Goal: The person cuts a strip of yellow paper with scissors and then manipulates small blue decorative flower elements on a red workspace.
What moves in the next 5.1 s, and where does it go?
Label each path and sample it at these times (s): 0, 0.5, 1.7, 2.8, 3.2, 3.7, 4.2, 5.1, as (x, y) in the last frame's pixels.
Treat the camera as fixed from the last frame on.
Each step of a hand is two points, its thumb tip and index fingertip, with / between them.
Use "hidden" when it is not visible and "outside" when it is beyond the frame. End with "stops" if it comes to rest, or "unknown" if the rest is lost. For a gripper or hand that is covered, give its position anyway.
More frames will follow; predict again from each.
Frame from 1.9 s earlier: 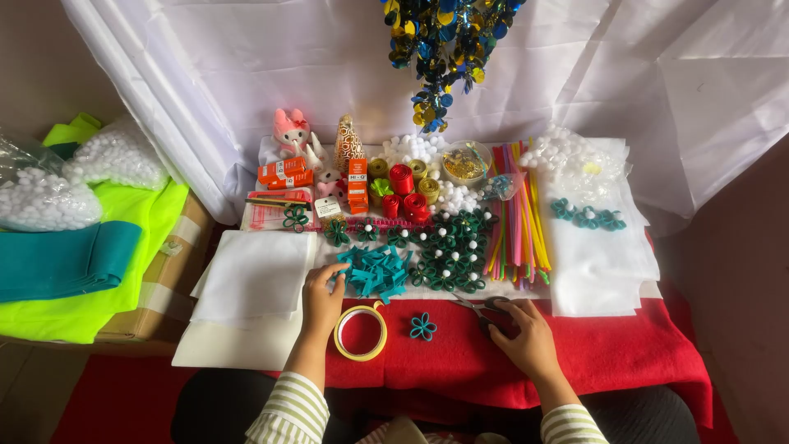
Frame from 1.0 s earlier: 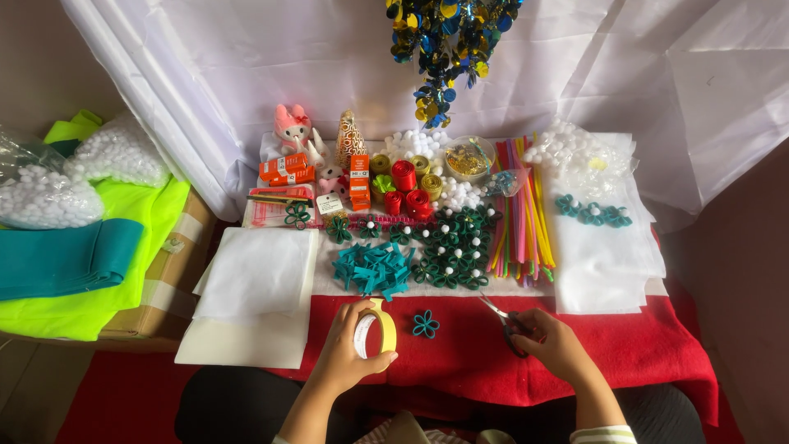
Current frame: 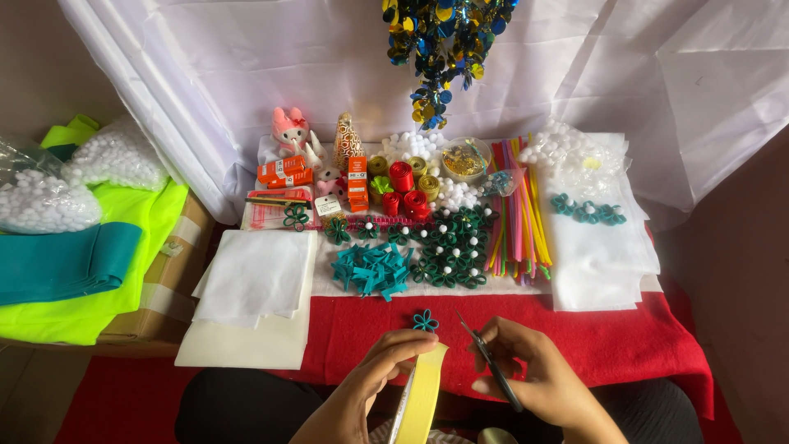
yellow tape roll: (418, 397) (422, 403) (421, 407) (420, 403) (419, 405) (419, 411) (342, 319) (326, 330)
black-handled scissors: (491, 361) (507, 385) (497, 382) (495, 379) (493, 379) (490, 372) (475, 338) (457, 363)
small piece of yellow tape: hidden hidden hidden hidden hidden hidden (444, 315) (422, 354)
left hand: outside/(436, 349) (421, 441)/(438, 356) outside/(442, 355) outside/(439, 348) outside/(439, 349) outside/(400, 373) (367, 338)/(328, 270) (410, 360)/(416, 353)
right hand: (475, 391)/(479, 361) (513, 438)/(531, 400) (501, 436)/(524, 396) (500, 426)/(524, 395) (492, 420)/(520, 393) (485, 411)/(512, 385) (476, 370)/(490, 345) (474, 388)/(475, 359)

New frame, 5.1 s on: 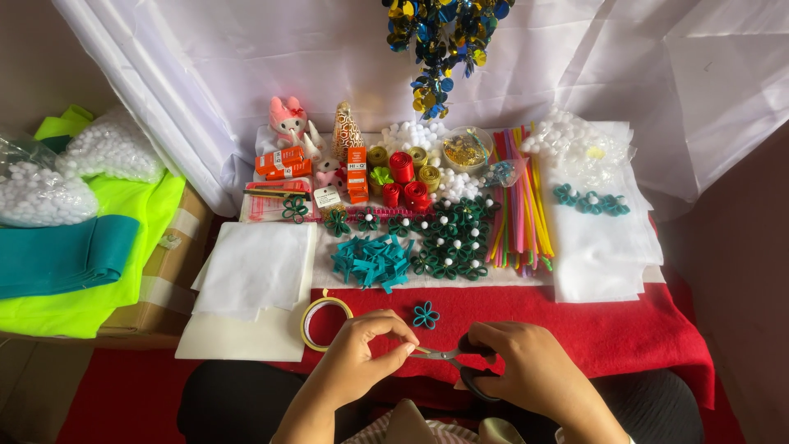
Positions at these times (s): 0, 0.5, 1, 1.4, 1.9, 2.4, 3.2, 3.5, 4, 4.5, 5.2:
black-handled scissors: (456, 358) (463, 358) (456, 371) (455, 372) (454, 371) (452, 366) (486, 322) (485, 316) stops
small piece of yellow tape: (420, 349) (415, 319) (426, 323) (425, 324) (424, 323) (421, 322) (407, 307) (413, 310) (434, 319) (431, 322) (425, 333)
left hand: (408, 355)/(415, 348) (401, 329)/(411, 319) (408, 336)/(419, 326) (408, 334)/(418, 324) (407, 333)/(417, 323) (406, 333)/(416, 327) (398, 324)/(407, 311) (400, 325)/(412, 314) (416, 342)/(431, 322) (422, 341)/(428, 322) (421, 341)/(426, 331)
right hand: (473, 382)/(474, 354) (458, 395)/(469, 375) (446, 396)/(459, 389) (445, 397)/(460, 388) (443, 392)/(457, 387) (436, 391)/(457, 386) (491, 347)/(499, 311) (503, 338)/(501, 308) (446, 332)/(441, 316) (442, 348)/(435, 327) (436, 358)/(429, 340)

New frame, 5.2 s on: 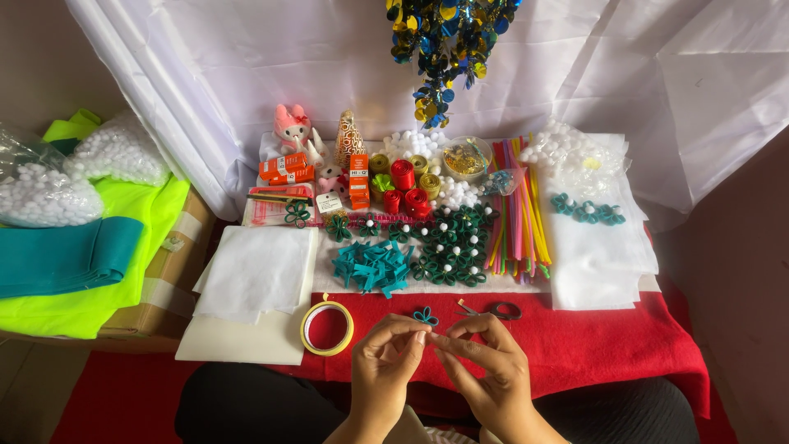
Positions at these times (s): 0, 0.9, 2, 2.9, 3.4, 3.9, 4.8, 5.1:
small piece of yellow tape: (429, 333) (429, 333) (432, 335) (402, 313) (392, 304) (399, 306) (442, 358) (447, 362)
left hand: (425, 341)/(430, 331) (426, 341)/(431, 330) (427, 343)/(427, 338) (400, 320)/(398, 316) (391, 308)/(389, 307) (399, 312)/(397, 311) (441, 369)/(436, 358) (446, 369)/(444, 360)
right hand: (440, 357)/(433, 340) (439, 344)/(434, 340) (443, 344)/(440, 343) (484, 208)/(485, 199) (464, 202)/(468, 201) (480, 222)/(471, 213) (456, 380)/(458, 360) (457, 379)/(461, 363)

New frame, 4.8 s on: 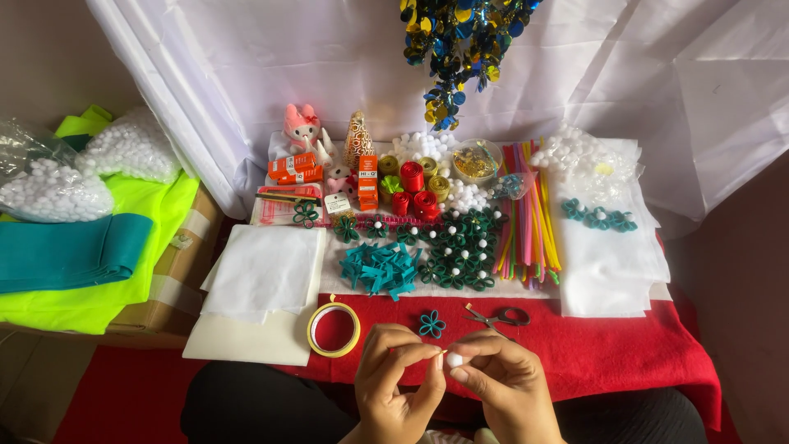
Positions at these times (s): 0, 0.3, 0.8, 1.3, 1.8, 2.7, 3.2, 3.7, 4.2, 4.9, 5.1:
small piece of yellow tape: (443, 352) (448, 355) (456, 356) hidden hidden (473, 345) (466, 354) (465, 354) (464, 341) hidden hidden
small white pom-pom: (454, 360) (456, 360) (462, 358) (477, 343) (478, 344) (475, 345) (468, 354) (467, 355) (465, 341) (442, 316) (437, 317)
left hand: (442, 362)/(437, 351) (447, 362)/(444, 353) (452, 364)/(454, 355) (468, 381)/(469, 343) (466, 375)/(471, 341) (463, 380)/(470, 345) (462, 365)/(463, 347) (463, 365)/(463, 347) (438, 356)/(438, 316) (435, 333)/(423, 304) (438, 337)/(430, 305)
right hand: (456, 375)/(458, 355) (457, 374)/(461, 358) (463, 370)/(469, 358) (479, 359)/(487, 346) (479, 358)/(483, 337) (484, 355)/(488, 340) (477, 364)/(478, 345) (475, 365)/(474, 345) (476, 351)/(473, 331) (445, 321)/(443, 311) (441, 322)/(438, 311)

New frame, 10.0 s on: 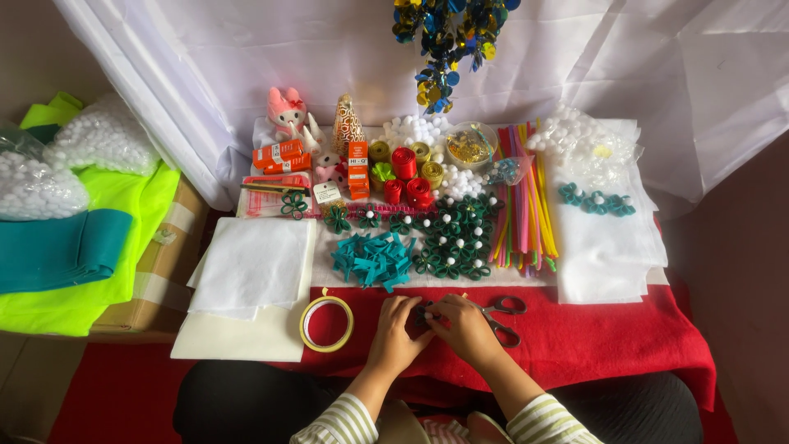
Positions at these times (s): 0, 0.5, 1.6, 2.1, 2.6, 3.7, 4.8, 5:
teal looped flower: (425, 316) (480, 283) (575, 209) stops
left hand: (432, 331)/(423, 299) (435, 330)/(417, 289) (436, 328)/(419, 288) (435, 327)/(420, 289) (434, 328)/(420, 290) (435, 327)/(421, 290) (363, 317)/(337, 278) (386, 315)/(376, 282)
right hand: (432, 324)/(428, 310) (479, 291)/(482, 282) (573, 220)/(586, 205) (564, 226)/(590, 203) (563, 218)/(594, 197) (561, 228)/(578, 209) (502, 332)/(506, 299) (501, 333)/(507, 305)

